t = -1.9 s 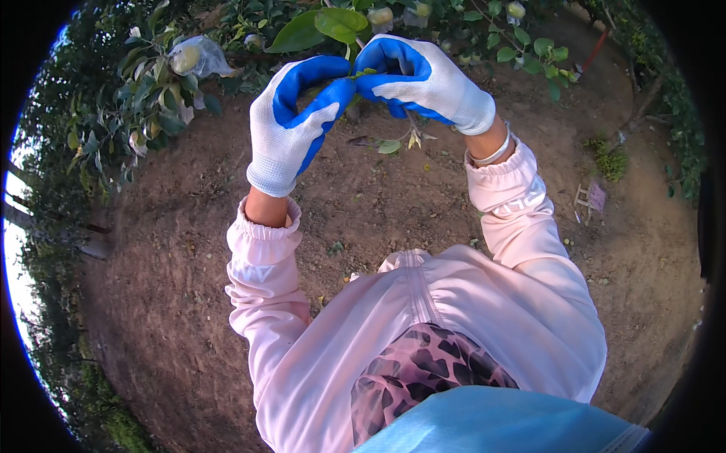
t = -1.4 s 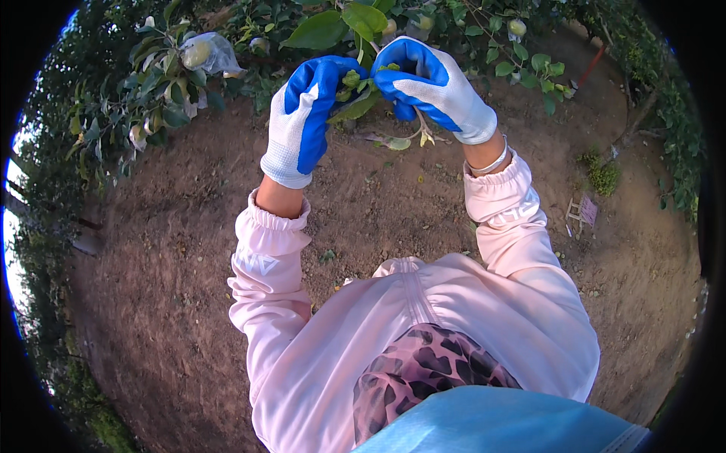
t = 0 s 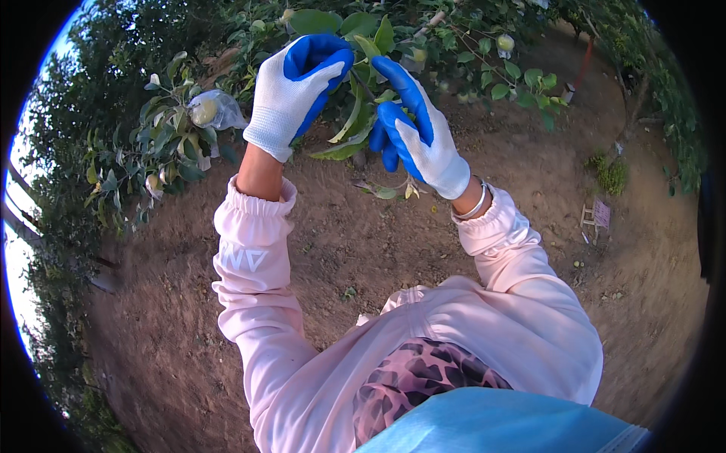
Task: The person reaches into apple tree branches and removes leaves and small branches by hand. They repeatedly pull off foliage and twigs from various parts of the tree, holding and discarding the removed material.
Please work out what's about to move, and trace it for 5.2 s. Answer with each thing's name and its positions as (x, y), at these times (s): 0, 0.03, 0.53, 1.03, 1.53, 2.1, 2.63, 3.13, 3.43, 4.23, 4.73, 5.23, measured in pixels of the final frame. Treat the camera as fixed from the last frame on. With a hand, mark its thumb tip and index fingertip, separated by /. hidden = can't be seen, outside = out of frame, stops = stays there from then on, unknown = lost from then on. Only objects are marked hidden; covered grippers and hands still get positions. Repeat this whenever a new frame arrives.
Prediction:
leafy apple branch with pale flower tip: (364, 86) (367, 85) (373, 89) (366, 89) (365, 91) (360, 101) (346, 76) (327, 84) (332, 81) (438, 44) (438, 42) (403, 31)
small green leaf with withered brown tip: (383, 193) (383, 193) (383, 193) (383, 193) (383, 193) (383, 193) (364, 156) (307, 147) (306, 133) (304, 200) hidden hidden
left hand: (341, 64)/(333, 46) (344, 64)/(336, 45) (352, 92)/(351, 66) (351, 106)/(349, 79) (259, 86)/(254, 73) (374, 194)/(353, 154) (346, 161)/(344, 143) (346, 165)/(322, 124) (328, 136)/(317, 114) (322, 192)/(313, 180) (337, 204)/(346, 189) (329, 215)/(325, 200)
right hand: (393, 113)/(384, 67) (398, 112)/(388, 66) (394, 100)/(378, 71) (377, 101)/(366, 98) (393, 90)/(375, 83) (387, 93)/(361, 64) (382, 123)/(366, 100) (363, 133)/(347, 112) (361, 139)/(349, 116) (515, 78)/(504, 56) (513, 80)/(507, 54) (377, 21)/outside

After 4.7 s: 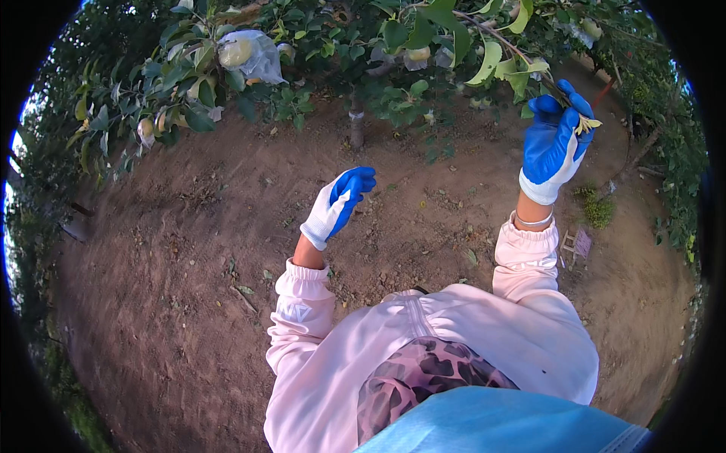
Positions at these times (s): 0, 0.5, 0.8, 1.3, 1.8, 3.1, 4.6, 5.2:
left hand: (357, 186)/(365, 171) (341, 195)/(338, 178) (349, 207)/(339, 183) (362, 222)/(358, 202) (353, 233)/(344, 226) (211, 65)/(204, 45) (239, 207)/(235, 190) (245, 237)/(236, 228)
right hand: (574, 115)/(572, 90) (501, 21)/outside outside (402, 94)/(405, 76) (394, 132)/(393, 120) (263, 32)/(259, 5) (302, 104)/(311, 83) (286, 158)/(281, 152)

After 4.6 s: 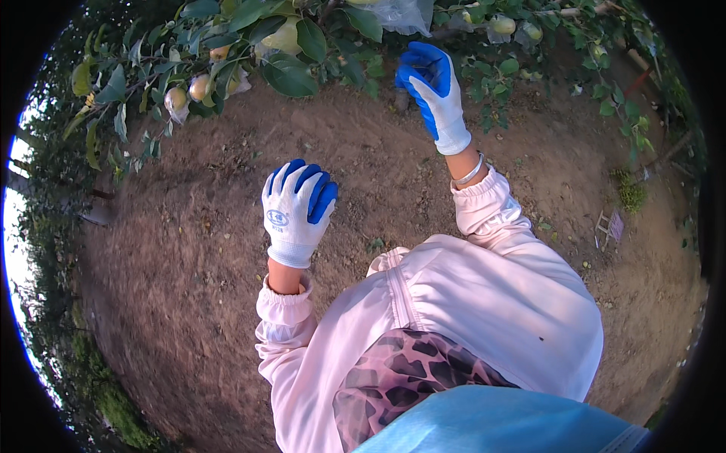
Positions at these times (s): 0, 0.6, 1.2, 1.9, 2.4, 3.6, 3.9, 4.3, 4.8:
apple branch with broad leaf rosette: (98, 102) (98, 102) (98, 102) (98, 102) (131, 139) (159, 173) (162, 173) (170, 170) (158, 160)
left hand: (328, 196)/(323, 176) (330, 229)/(317, 219) (290, 244)/(280, 228) (214, 268)/(208, 254) (212, 247)/(205, 230) (178, 159)/(186, 139) (184, 155)/(192, 138) (202, 151)/(208, 138) (176, 160)/(187, 153)
right hand: (415, 75)/(421, 50) (383, 136)/(374, 128) (302, 155)/(288, 140) (154, 107)/(143, 61) (172, 121)/(165, 105) (206, 155)/(196, 138) (213, 157)/(200, 134) (215, 151)/(207, 137) (205, 139)/(200, 123)

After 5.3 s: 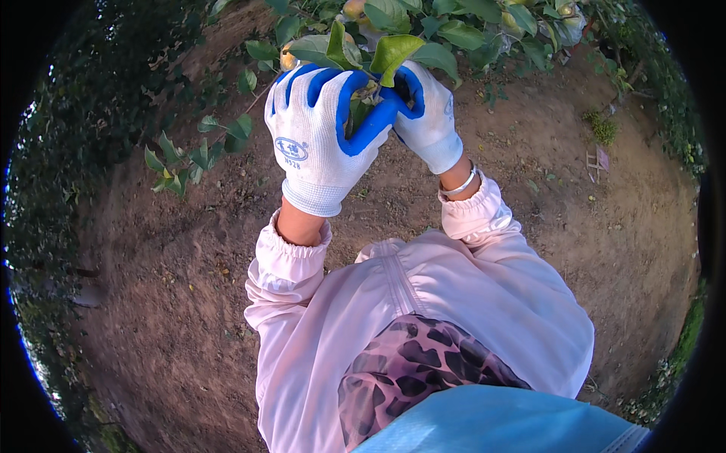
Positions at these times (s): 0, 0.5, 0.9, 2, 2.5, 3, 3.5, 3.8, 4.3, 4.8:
apple branch with broad leaf rosette: (372, 82) (387, 91) (395, 95) (406, 98) (443, 102) (488, 105) (499, 112) (457, 121) (465, 125) (480, 116)
left hand: (383, 115)/(364, 82) (355, 121)/(350, 101) (356, 123)/(349, 101) (378, 113)/(392, 100) (370, 169)/(377, 158) (327, 169)/(340, 164) (324, 161)/(334, 148) (350, 66)/(354, 42) outside outside
right hand: (380, 98)/(386, 72) (385, 103)/(394, 76) (398, 99)/(403, 76) (420, 102)/(427, 78) (443, 107)/(448, 83) (485, 109)/(468, 118) (500, 121)/(479, 119) (454, 141)/(468, 119) (461, 149)/(445, 137) (470, 149)/(445, 134)

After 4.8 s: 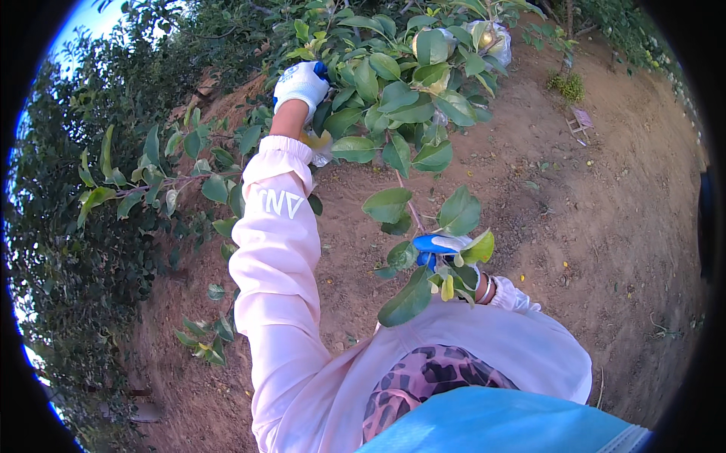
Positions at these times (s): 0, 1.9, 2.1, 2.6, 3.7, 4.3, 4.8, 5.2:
apple branch with broad leaf rosette: (434, 249) (278, 212) stops
dark apple branch with curled leaves: (127, 190) (127, 190) (127, 190) (138, 150) (175, 270) (190, 290) (197, 288) hidden
left hand: (323, 79)/(320, 74) (252, 356)/(254, 335) (243, 367)/(247, 354) (238, 370)/(246, 359) (206, 352)/(195, 338) (194, 310)/(183, 298) (185, 339)/(177, 329) (209, 346)/(201, 334)
right hand: (444, 250)/(418, 240) (262, 269)/(240, 242) (171, 212)/(141, 168) (165, 157)/(156, 129) (201, 250)/(181, 241) (209, 260)/(192, 257) (190, 249)/(168, 240) (179, 243)/(148, 218)

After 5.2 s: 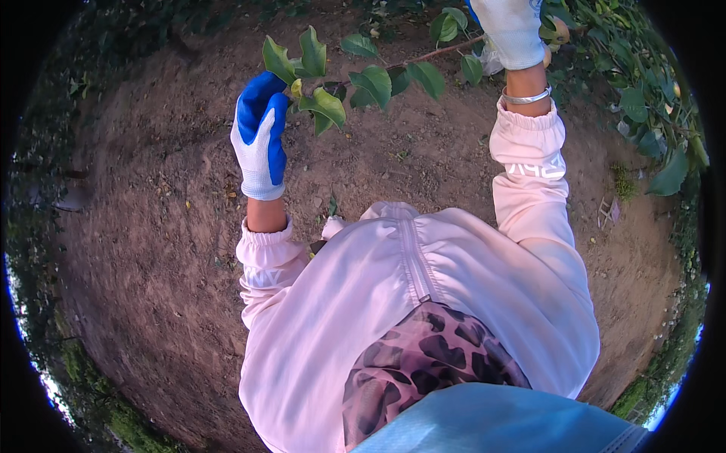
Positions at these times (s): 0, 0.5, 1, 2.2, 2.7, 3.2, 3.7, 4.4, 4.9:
thin reddish apple branch with leafy tip: (309, 84) (337, 91) (339, 100) (331, 108) (348, 112) (417, 97) (430, 151) stops
left hand: (276, 98)/(269, 77) (315, 108)/(308, 85) (329, 129)/(325, 107) (318, 139)/(313, 124) (303, 147)/(304, 126) (233, 124)/(240, 112) (230, 109)/(234, 121) (375, 45)/(383, 53) outside
right hand: outside (367, 133)/(360, 89) (358, 129)/(350, 97) (383, 144)/(383, 122) (356, 158)/(356, 140) (371, 84)/(409, 62) (406, 82)/(442, 63) (411, 146)/(451, 133) (417, 97)/(454, 104)

